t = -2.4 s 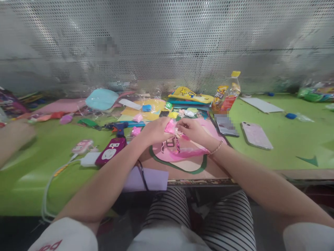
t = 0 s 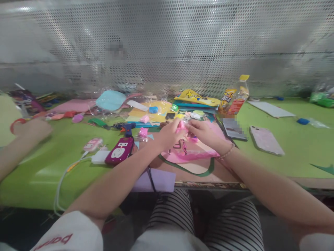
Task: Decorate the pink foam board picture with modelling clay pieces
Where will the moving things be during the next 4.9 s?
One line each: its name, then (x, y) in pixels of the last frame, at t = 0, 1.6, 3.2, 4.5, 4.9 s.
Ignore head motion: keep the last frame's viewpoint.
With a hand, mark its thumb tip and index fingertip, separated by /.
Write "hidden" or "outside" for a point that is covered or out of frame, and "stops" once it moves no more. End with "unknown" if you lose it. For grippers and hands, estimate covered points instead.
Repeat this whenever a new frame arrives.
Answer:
bag of bright pink clay: (181, 127) (154, 126) stops
bag of pale pink clay: (145, 119) hidden (183, 125) stops
left hand: (184, 129)/(181, 129) (153, 115)/(151, 112) (184, 129)/(186, 121) (189, 124)/(183, 129) (181, 122)/(180, 126)
right hand: (185, 126)/(191, 132) (160, 117)/(160, 114) (186, 127)/(191, 131) (186, 129)/(190, 132) (189, 122)/(194, 128)

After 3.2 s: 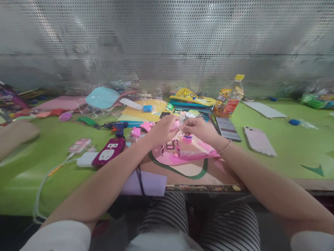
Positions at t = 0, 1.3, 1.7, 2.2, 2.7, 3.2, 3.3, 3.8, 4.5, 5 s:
bag of pale pink clay: (176, 125) (177, 127) (176, 125) (181, 122) (178, 127) (177, 128) (176, 125) (175, 128) (171, 128) (155, 127)
left hand: (178, 129)/(180, 122) (182, 125)/(177, 130) (174, 123)/(173, 127) (178, 125)/(177, 130) (182, 132)/(183, 122) (182, 133)/(178, 131) (181, 129)/(176, 129) (182, 131)/(174, 132) (173, 130)/(168, 132) (153, 129)/(151, 131)
right hand: (180, 127)/(184, 132) (179, 130)/(183, 133) (183, 122)/(188, 129) (182, 127)/(180, 129) (184, 125)/(185, 129) (183, 128)/(186, 131) (185, 125)/(186, 127) (183, 127)/(181, 129) (185, 123)/(182, 122) (180, 128)/(179, 127)

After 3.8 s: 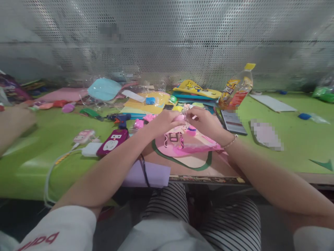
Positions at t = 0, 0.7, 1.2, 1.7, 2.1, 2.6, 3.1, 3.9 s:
bag of pale pink clay: (180, 119) (174, 119) (158, 119) hidden hidden hidden hidden hidden
left hand: (186, 123)/(177, 124) (177, 123)/(171, 124) (156, 121)/(154, 123) (156, 128)/(155, 126) (157, 125)/(161, 122) (158, 124)/(163, 122) (166, 125)/(171, 124) (166, 126)/(170, 127)
right hand: (187, 119)/(185, 121) (189, 115)/(187, 114) (184, 120)/(183, 119) (181, 123)/(176, 122) (179, 119)/(181, 129) (180, 125)/(177, 128) (180, 130)/(174, 128) (181, 132)/(174, 133)

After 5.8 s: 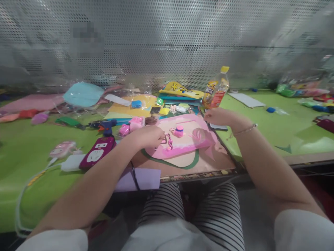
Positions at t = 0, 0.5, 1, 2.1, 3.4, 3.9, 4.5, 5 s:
thin pink sculpting tool: hidden hidden (190, 108) (171, 128) (173, 126) stops
right hand: (207, 118)/(204, 122) (190, 122)/(189, 122) (192, 112)/(190, 113) (170, 123)/(174, 126) (171, 122)/(176, 119) stops

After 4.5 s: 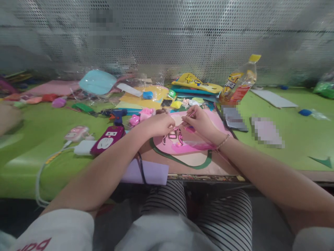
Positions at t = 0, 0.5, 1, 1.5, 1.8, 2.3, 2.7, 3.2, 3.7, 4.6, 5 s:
thin pink sculpting tool: (185, 121) (185, 120) (184, 121) (185, 122) (185, 125) (190, 115) (188, 120) stops
left hand: (170, 129)/(168, 134) (170, 130)/(168, 134) (168, 129)/(167, 134) (168, 130)/(167, 134) (168, 131)/(170, 134) (169, 127)/(165, 133) (197, 195)/(199, 164) (184, 184)/(194, 175) stops
right hand: (183, 117)/(189, 115) (184, 116)/(190, 114) (183, 117)/(179, 113) (181, 119)/(176, 117) (181, 124)/(174, 123) (188, 114)/(187, 113) (186, 119)/(184, 121) stops

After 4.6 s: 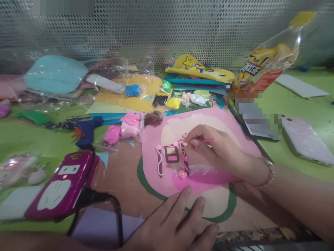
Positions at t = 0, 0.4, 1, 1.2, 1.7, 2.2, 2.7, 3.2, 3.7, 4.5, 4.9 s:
right hand: (193, 140)/(190, 143) (194, 139)/(192, 141) (194, 137)/(191, 140) (194, 136)/(191, 140) (193, 139)/(190, 140) (194, 138)/(190, 139) (193, 137)/(191, 139) (195, 136)/(191, 138) (191, 141)/(186, 144) (191, 145)/(185, 149) (192, 147)/(184, 149)

